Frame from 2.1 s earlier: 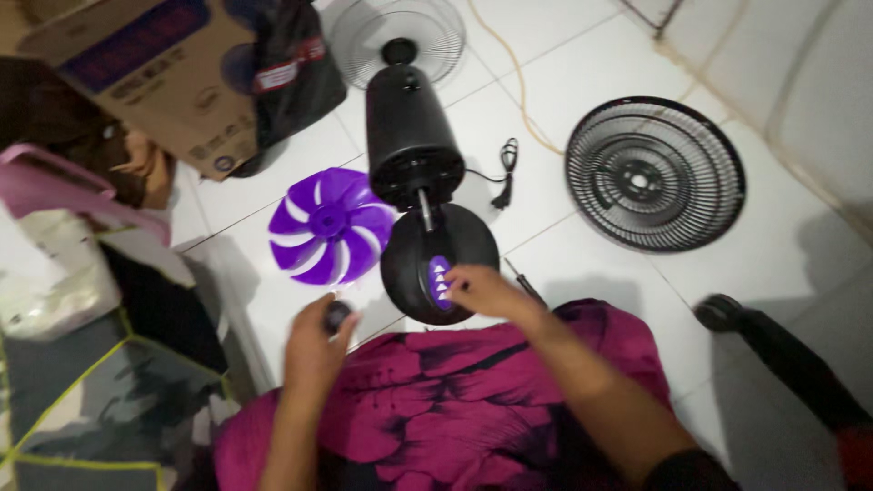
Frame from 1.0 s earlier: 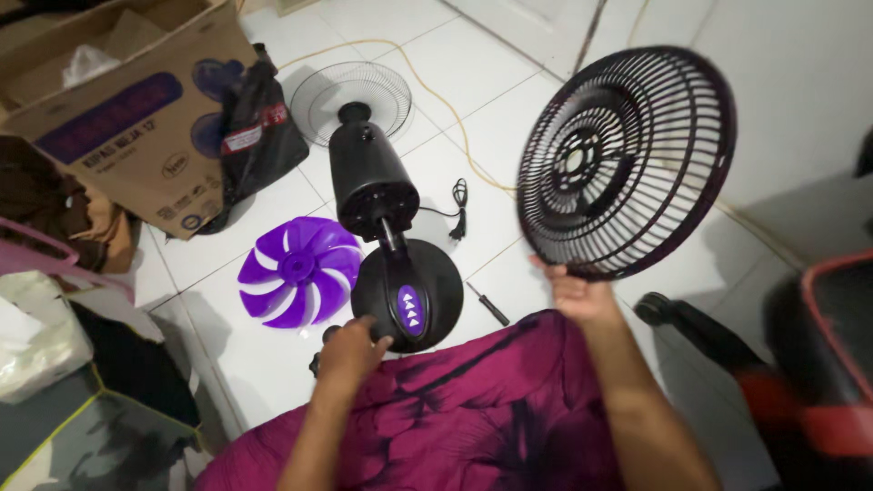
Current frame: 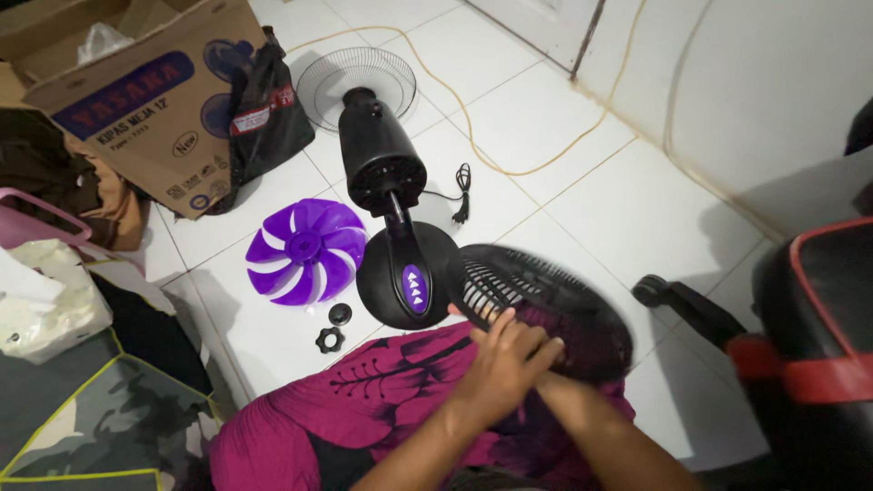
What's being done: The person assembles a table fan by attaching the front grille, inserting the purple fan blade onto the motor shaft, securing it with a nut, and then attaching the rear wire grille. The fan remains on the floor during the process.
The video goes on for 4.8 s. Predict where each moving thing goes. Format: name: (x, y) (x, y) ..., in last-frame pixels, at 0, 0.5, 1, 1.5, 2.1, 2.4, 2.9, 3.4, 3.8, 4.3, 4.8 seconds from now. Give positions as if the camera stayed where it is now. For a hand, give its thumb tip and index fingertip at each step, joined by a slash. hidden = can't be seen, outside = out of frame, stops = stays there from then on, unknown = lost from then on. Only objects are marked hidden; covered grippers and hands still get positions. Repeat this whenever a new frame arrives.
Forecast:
black plastic fan grille: (540, 311) (527, 292) (476, 300) (411, 244) (405, 187) (403, 178) (411, 155) (407, 159) (426, 164) (424, 156) (420, 157)
left hand: (538, 368)/(556, 344) (474, 327)/(489, 310) (366, 343)/(378, 324) (283, 280)/(248, 248) (277, 239)/(275, 222) (280, 224)/(275, 204) (281, 206)/(271, 187) (283, 213)/(265, 195) (250, 175)/(286, 153) (328, 173)/(362, 155) (327, 173)/(362, 154)
right hand: (500, 315)/(478, 304) (532, 380)/(521, 368) (559, 284)/(566, 258) (519, 213)/(520, 209) (506, 175)/(502, 171) (495, 168)/(494, 167) (495, 157)/(497, 143) (396, 220)/(421, 178) (389, 207)/(408, 166) (384, 189)/(411, 148) (382, 192)/(408, 147)

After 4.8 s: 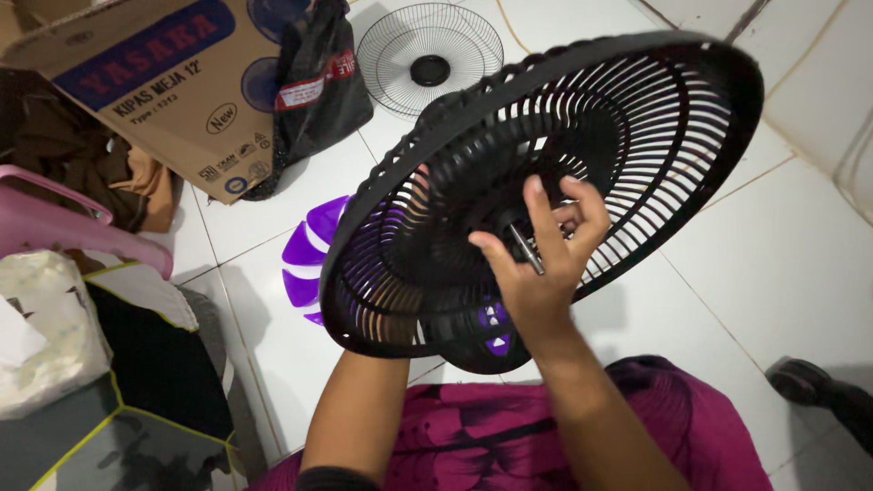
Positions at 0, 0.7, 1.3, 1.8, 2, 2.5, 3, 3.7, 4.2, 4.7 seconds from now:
black plastic fan grille: (540, 194) (543, 189) (557, 205) (549, 196) (542, 206) (554, 209) (527, 209) (532, 205) (535, 202) (522, 190)
left hand: (392, 191)/(441, 162) (384, 193)/(439, 164) (376, 198)/(436, 170) (369, 203)/(433, 176) (368, 201)/(434, 175) (343, 217)/(411, 191) (370, 318)/(364, 297) (407, 161)/(380, 73) (369, 304)/(353, 274) (364, 284)/(364, 273)
right hand: (470, 236)/(529, 182) (466, 230)/(532, 182) (557, 251)/(644, 230) (688, 159)/(677, 150) (669, 185)/(661, 175) (707, 187)/(701, 172) (583, 301)/(582, 290) (684, 199)/(684, 190) (656, 205)/(661, 193) (659, 210)/(662, 196)

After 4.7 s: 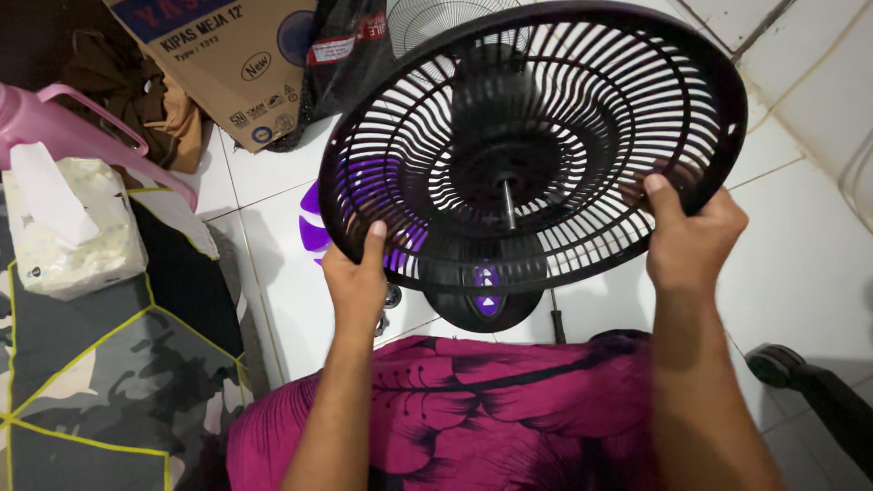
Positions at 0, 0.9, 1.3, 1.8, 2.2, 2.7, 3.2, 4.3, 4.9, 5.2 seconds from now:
black plastic fan grille: (532, 150) (538, 156) (537, 150) (533, 152) (533, 145) (535, 143) (537, 152) (554, 150) (557, 149) (553, 161)
left hand: (378, 226)/(379, 217) (365, 174)/(362, 159) (364, 173)/(365, 167) (363, 180)/(357, 169) (360, 179)/(356, 170) (364, 178)/(361, 175) (379, 93)/(387, 46) (471, 115)/(467, 57) (475, 116)/(476, 66) (479, 116)/(482, 69)
right hand: (655, 179)/(660, 167) (610, 221)/(614, 211) (614, 214)/(622, 199) (523, 221)/(521, 180) (511, 223)/(525, 171) (536, 219)/(532, 172) (524, 221)/(513, 157) (518, 195)/(511, 161) (520, 190)/(514, 161) (536, 204)/(529, 171)

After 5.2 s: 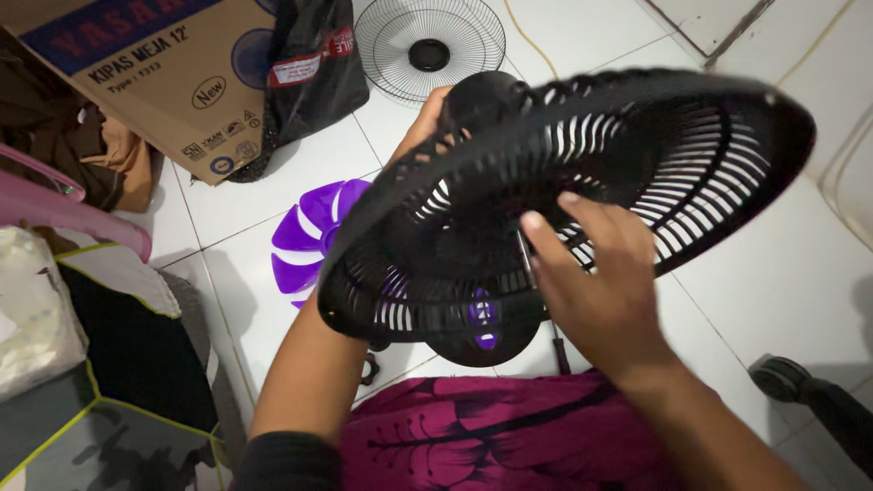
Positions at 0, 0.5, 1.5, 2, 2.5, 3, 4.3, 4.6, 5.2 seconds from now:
black plastic fan grille: (559, 205) (556, 217) (568, 223) (647, 328) (729, 391) (562, 281) (550, 210) (525, 194) (527, 184)
left hand: (471, 155)/(469, 99) (471, 141)/(478, 99) (480, 132)/(475, 89) (455, 256)/(470, 251) (526, 410)/(540, 397) (560, 187)/(563, 208) (350, 272)/(352, 234) (332, 259)/(336, 216) (331, 203)/(331, 185)
right hand: (540, 249)/(534, 219) (655, 147)/(707, 95) (712, 161)/(753, 156) (697, 196)/(731, 173) (625, 314)/(640, 286) (678, 287)/(683, 248) (662, 222)/(663, 202) (640, 223)/(635, 204) (641, 226)/(699, 181)

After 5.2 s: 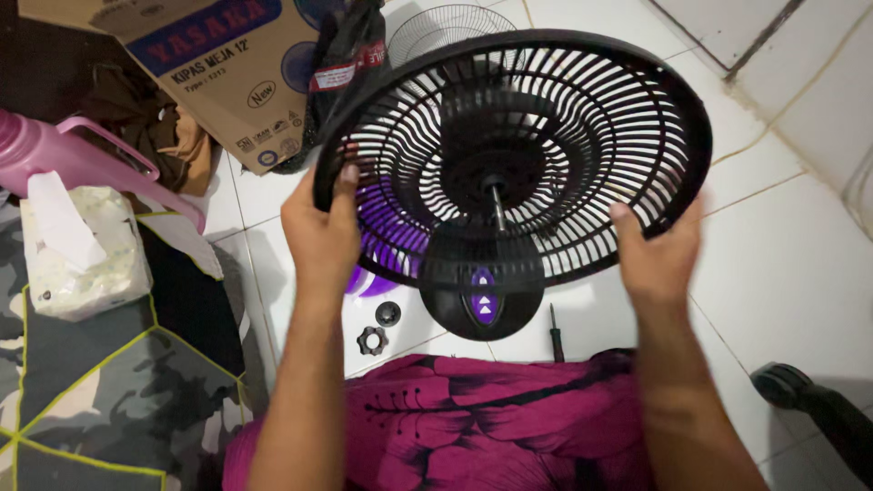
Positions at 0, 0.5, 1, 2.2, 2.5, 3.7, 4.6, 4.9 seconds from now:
black plastic fan grille: (513, 161) (521, 170) (525, 170) (522, 160) (519, 153) (522, 154) (510, 164) (495, 162)
left hand: (354, 168)/(355, 156) (350, 180)/(280, 158) (532, 187)/(458, 164) (544, 176)/(440, 160) (541, 176)/(442, 151) (544, 173)/(443, 150) (517, 200)/(454, 174) (505, 209)/(445, 174)
right hand: (617, 203)/(667, 164) (585, 65)/(552, 56) (567, 83)/(553, 62) (594, 117)/(585, 102) (596, 120)/(586, 107) (596, 113)/(581, 110) (613, 204)/(599, 207) (462, 349)/(453, 330)

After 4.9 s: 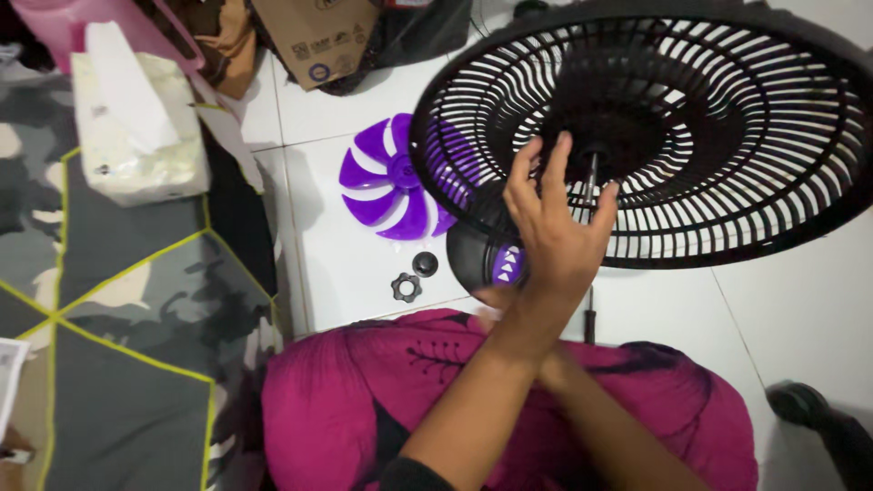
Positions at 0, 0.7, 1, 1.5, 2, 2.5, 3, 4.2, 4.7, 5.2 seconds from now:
black plastic fan grille: (641, 136) (638, 158) (638, 158) (638, 158) (638, 158) (707, 158) (711, 151) (706, 148) (703, 160) (706, 159)
black table fan body with base: (543, 175) (543, 175) (556, 196) (575, 195) (597, 189) (600, 176) (604, 171) (593, 170) (587, 182) (591, 183)
black star-shaped lock nut: (405, 288) (537, 349) (589, 340) (686, 261) (669, 208) (660, 168) (650, 166) (656, 161) (644, 192) (662, 181)
left hand: (611, 190)/(565, 138) (442, 255)/(440, 246) (488, 290)/(462, 252) (519, 329)/(501, 284) (438, 236)/(436, 237) (555, 176)/(568, 169) (556, 176)/(570, 165) (567, 172)/(582, 156) (582, 172)/(598, 153) (586, 177)/(602, 156)
right hand: (491, 323)/(485, 302) (512, 356)/(526, 332) (576, 353)/(590, 343) (639, 273)/(718, 248) (625, 212)/(701, 177) (622, 190)/(690, 151) (610, 205)/(655, 180) (626, 167)/(678, 152) (615, 194)/(659, 180) (634, 183)/(663, 178)

